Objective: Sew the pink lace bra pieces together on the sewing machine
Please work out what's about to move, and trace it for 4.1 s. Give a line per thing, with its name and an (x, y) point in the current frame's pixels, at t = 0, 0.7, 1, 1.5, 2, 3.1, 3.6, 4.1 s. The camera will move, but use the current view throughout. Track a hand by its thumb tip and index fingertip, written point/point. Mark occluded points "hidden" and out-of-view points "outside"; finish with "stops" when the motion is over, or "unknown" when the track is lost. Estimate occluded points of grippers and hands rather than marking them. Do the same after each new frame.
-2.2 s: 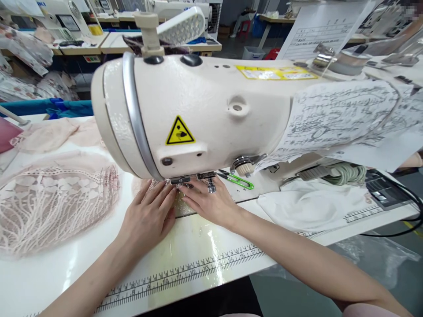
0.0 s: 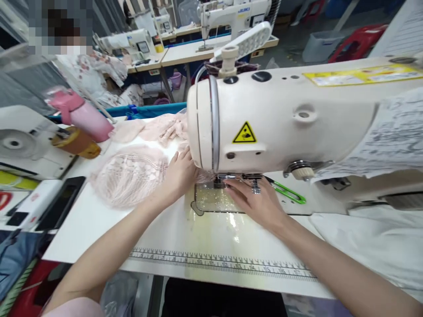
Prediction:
pink lace bra cup piece: (129, 176) (200, 222) (210, 237) (204, 215) (198, 205) (196, 203) stops
right hand: (229, 189)/(225, 180) (230, 186)/(225, 179) (240, 188)/(226, 191) (242, 184)/(233, 190) (236, 189)/(227, 189) (237, 190)/(226, 191) (235, 190)/(226, 188) (235, 190)/(225, 186)

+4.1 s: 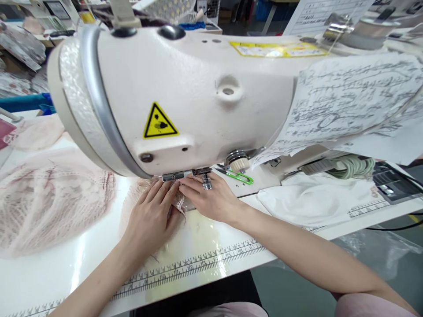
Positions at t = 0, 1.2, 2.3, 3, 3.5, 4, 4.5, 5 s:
pink lace bra cup piece: (153, 210) (153, 209) (155, 202) (152, 197) (152, 197) (153, 195) stops
left hand: (175, 204)/(179, 182) (152, 261)/(165, 247) (160, 206)/(175, 191) (165, 205)/(175, 185) (163, 203)/(176, 183) (162, 200)/(174, 182) (163, 200)/(172, 179) (171, 199)/(175, 180)
right hand: (192, 188)/(181, 186) (196, 190)/(183, 196) (185, 195)/(183, 203) (176, 200)/(176, 205) (176, 200)/(175, 206) (179, 196)/(176, 202) (184, 189)/(183, 196) (188, 184)/(185, 190)

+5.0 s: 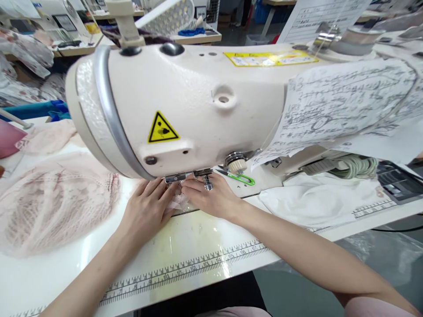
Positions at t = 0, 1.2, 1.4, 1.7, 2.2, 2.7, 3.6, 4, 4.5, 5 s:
left hand: (174, 201)/(177, 182) (165, 203)/(174, 188) (166, 205)/(175, 188) (168, 207)/(174, 187) (171, 207)/(178, 188) (171, 202)/(178, 184) (165, 202)/(172, 196) (166, 212)/(163, 218) (173, 216)/(177, 186) (161, 208)/(173, 185)
right hand: (190, 185)/(188, 191) (180, 196)/(177, 201) (182, 196)/(181, 202) (185, 194)/(185, 199) (189, 190)/(184, 192) (189, 187)/(184, 188) (187, 191)/(182, 195) (178, 212)/(178, 217) (176, 218)/(175, 219) (173, 218)/(173, 221)

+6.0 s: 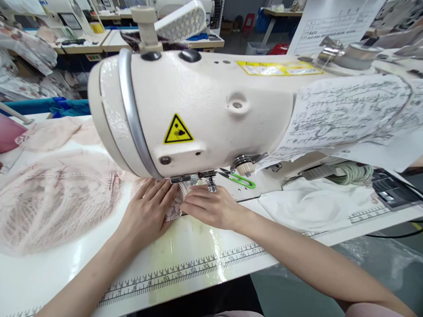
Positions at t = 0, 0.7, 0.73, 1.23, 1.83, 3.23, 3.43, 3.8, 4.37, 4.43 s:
pink lace bra cup piece: (159, 194) (158, 189) (157, 189) (154, 187) (154, 187) (152, 185) stops
left hand: (177, 211)/(178, 184) (173, 208)/(183, 199) (172, 208)/(183, 200) (168, 203)/(176, 195) (164, 200)/(173, 192) (170, 198)/(178, 187) (172, 197)/(175, 182) (172, 198)/(180, 183) (173, 196)/(178, 179) (173, 196)/(177, 179)
right hand: (190, 199)/(187, 205) (189, 195)/(189, 199) (189, 195)/(189, 199) (185, 198)/(178, 204) (188, 192)/(182, 196) (187, 185)/(184, 185) (183, 195)/(181, 187) (185, 195)/(180, 189) (182, 195)/(179, 184) (182, 195)/(178, 183)

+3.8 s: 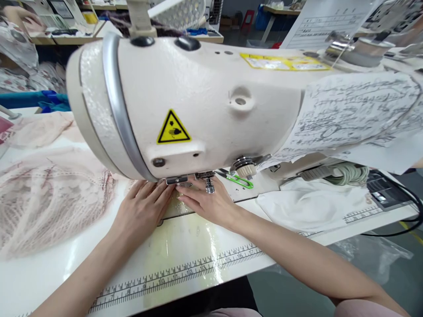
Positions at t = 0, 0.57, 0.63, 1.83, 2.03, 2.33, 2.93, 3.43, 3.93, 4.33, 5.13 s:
pink lace bra cup piece: (147, 186) (145, 186) (145, 186) (129, 164) (130, 166) (130, 166) hidden hidden hidden hidden hidden
pink lace bra cup piece: (52, 201) (52, 201) (52, 201) (52, 201) (52, 201) (54, 195) (87, 252) (167, 233) (166, 233) (166, 229) (164, 225)
left hand: (168, 199)/(177, 183) (169, 196)/(174, 179) (170, 197)/(174, 179) (115, 178)/(124, 179) (78, 200)/(85, 204) (67, 204)/(74, 208) outside (184, 217)/(179, 193) (184, 216)/(181, 186) stops

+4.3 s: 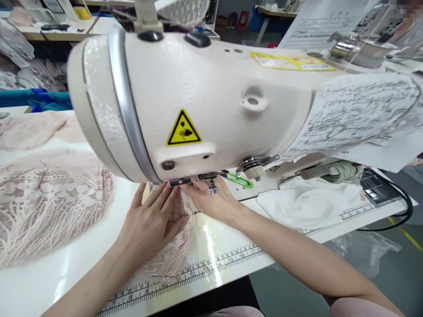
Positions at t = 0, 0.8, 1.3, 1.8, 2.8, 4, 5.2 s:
pink lace bra cup piece: (167, 231) (164, 227) (156, 220) (158, 208) (153, 205) (150, 201) (150, 198)
left hand: (185, 216)/(181, 186) (184, 216)/(182, 187) (152, 280)/(170, 269) (166, 217)/(176, 222) (169, 218)/(177, 203) (175, 214)/(173, 206) (171, 209)/(178, 189)
right hand: (195, 189)/(178, 183) (198, 191)/(183, 191) (194, 211)/(190, 219) (192, 215)/(189, 216) (188, 206)/(181, 211) (186, 201)/(179, 208) (188, 192)/(183, 196)

